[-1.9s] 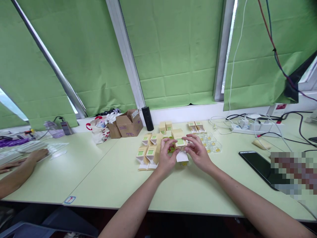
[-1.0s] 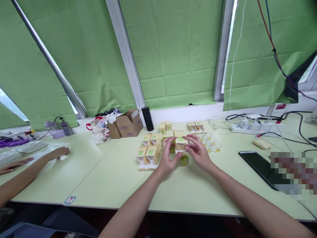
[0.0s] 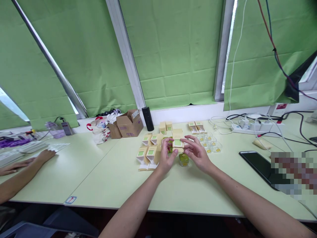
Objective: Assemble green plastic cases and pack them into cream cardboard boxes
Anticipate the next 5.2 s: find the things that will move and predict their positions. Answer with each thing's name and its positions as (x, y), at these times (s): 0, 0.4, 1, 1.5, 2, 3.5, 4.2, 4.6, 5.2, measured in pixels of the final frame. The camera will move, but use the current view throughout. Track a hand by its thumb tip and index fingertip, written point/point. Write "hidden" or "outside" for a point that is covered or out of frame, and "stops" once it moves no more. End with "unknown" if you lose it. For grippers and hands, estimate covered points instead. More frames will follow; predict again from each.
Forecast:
cream cardboard box: (178, 142) (177, 142) (178, 140) (179, 141) (178, 141) (171, 137) (177, 147) (180, 152) (180, 155)
green case with clear lid: (184, 159) (184, 159) (184, 159) (184, 159) (184, 159) (183, 160) (188, 155) stops
left hand: (177, 149)/(173, 141) (177, 148)/(173, 142) (181, 150)/(177, 140) (180, 148)/(177, 141) (180, 148)/(177, 142) (173, 143)/(168, 137) unknown
right hand: (185, 150)/(181, 141) (184, 151)/(181, 142) (184, 149)/(182, 140) (184, 148)/(181, 141) (184, 148)/(181, 141) (183, 155)/(177, 144) (191, 156)/(188, 153) stops

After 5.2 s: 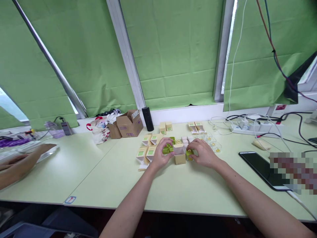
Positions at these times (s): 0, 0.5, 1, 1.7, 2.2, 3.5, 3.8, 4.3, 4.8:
green case with clear lid: (189, 155) (189, 154) (189, 154) (189, 154) (194, 137) (183, 150) (183, 151) (181, 153) (181, 155)
right hand: (192, 155)/(188, 153) (192, 155)/(188, 153) (191, 155)/(188, 153) (192, 158)/(188, 153) (193, 141)/(194, 134) (185, 154)/(183, 148) (185, 155)/(183, 150) (184, 151)/(181, 152) (182, 151)/(181, 155)

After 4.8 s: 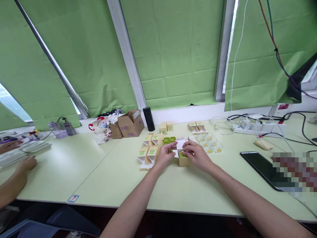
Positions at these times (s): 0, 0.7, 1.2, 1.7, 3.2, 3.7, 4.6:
left hand: (176, 155)/(178, 143) (176, 155)/(178, 143) (175, 151)/(178, 143) (180, 151)/(177, 144) (183, 152)/(177, 144) (183, 152)/(177, 144) (182, 152)/(180, 149)
right hand: (183, 151)/(182, 155) (184, 152)/(183, 155) (191, 143)/(190, 141) (192, 148)/(190, 141) (186, 150)/(187, 143) stops

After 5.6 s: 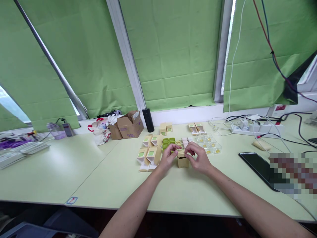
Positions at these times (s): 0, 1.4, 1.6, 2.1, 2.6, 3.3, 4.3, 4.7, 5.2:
cream cardboard box: (183, 160) (183, 159) (183, 159) (182, 158) (183, 157) (185, 156) (172, 125) (171, 130) (170, 129)
left hand: (180, 150)/(179, 150) (181, 157)/(181, 150) (181, 157)/(181, 149) (178, 153)/(179, 147) (174, 151)/(176, 147) (183, 156)/(183, 146) (171, 129)/(173, 121) (170, 134)/(173, 127) (172, 137)/(173, 133)
right hand: (186, 155)/(186, 155) (185, 156)/(184, 149) (185, 156)/(183, 148) (189, 153)/(186, 142) (191, 155)/(185, 143) (195, 159)/(192, 159) stops

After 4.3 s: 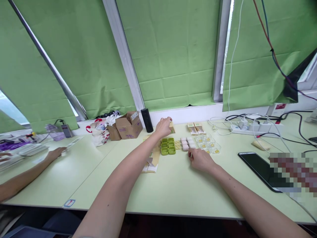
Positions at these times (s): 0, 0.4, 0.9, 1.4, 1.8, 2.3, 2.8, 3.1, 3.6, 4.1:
cream cardboard box: (171, 126) (169, 131) (169, 129) (169, 129) (169, 128) (168, 130) stops
green plastic case shell: (172, 151) (172, 151) (172, 151) (172, 151) (172, 151) (172, 151) (172, 151) (172, 151) (175, 153) (180, 152)
left hand: (170, 129)/(172, 121) (169, 134)/(171, 128) (171, 138)/(171, 133) (173, 138)/(172, 133) (173, 137)/(172, 131) (174, 133)/(172, 126) (170, 152)/(171, 151) (169, 154)/(169, 155) (171, 155)/(172, 158) (176, 156)/(179, 158)
right hand: (194, 161)/(191, 158) (195, 161)/(190, 158) (194, 160)/(190, 158) (193, 160)/(190, 158) (194, 160)/(189, 157) (194, 160)/(190, 158) (191, 158)/(189, 158) (189, 158)/(188, 158) (186, 157)/(182, 151) (185, 156)/(181, 146)

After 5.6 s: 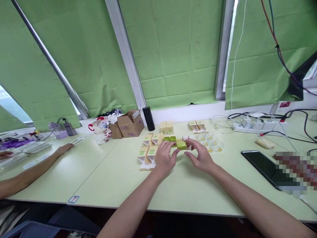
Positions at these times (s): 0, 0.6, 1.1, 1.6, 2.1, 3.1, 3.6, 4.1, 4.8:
green plastic case shell: (181, 145) (182, 146) (182, 145) (180, 148) (173, 141) (173, 142) (177, 146) (179, 146) (180, 147)
left hand: (178, 149)/(177, 144) (178, 148)/(177, 148) (176, 150)/(177, 142) (177, 152)/(181, 143) (174, 147)/(171, 137) (175, 147)/(171, 138) (178, 150)/(176, 140) (179, 151)/(177, 141) (180, 153)/(178, 142)
right hand: (186, 151)/(184, 143) (186, 150)/(184, 141) (185, 150)/(184, 144) (185, 150)/(183, 144) (182, 155)/(180, 152) (188, 148)/(184, 150) (188, 142)/(186, 142) (190, 140)/(189, 145) (184, 148)/(185, 146)

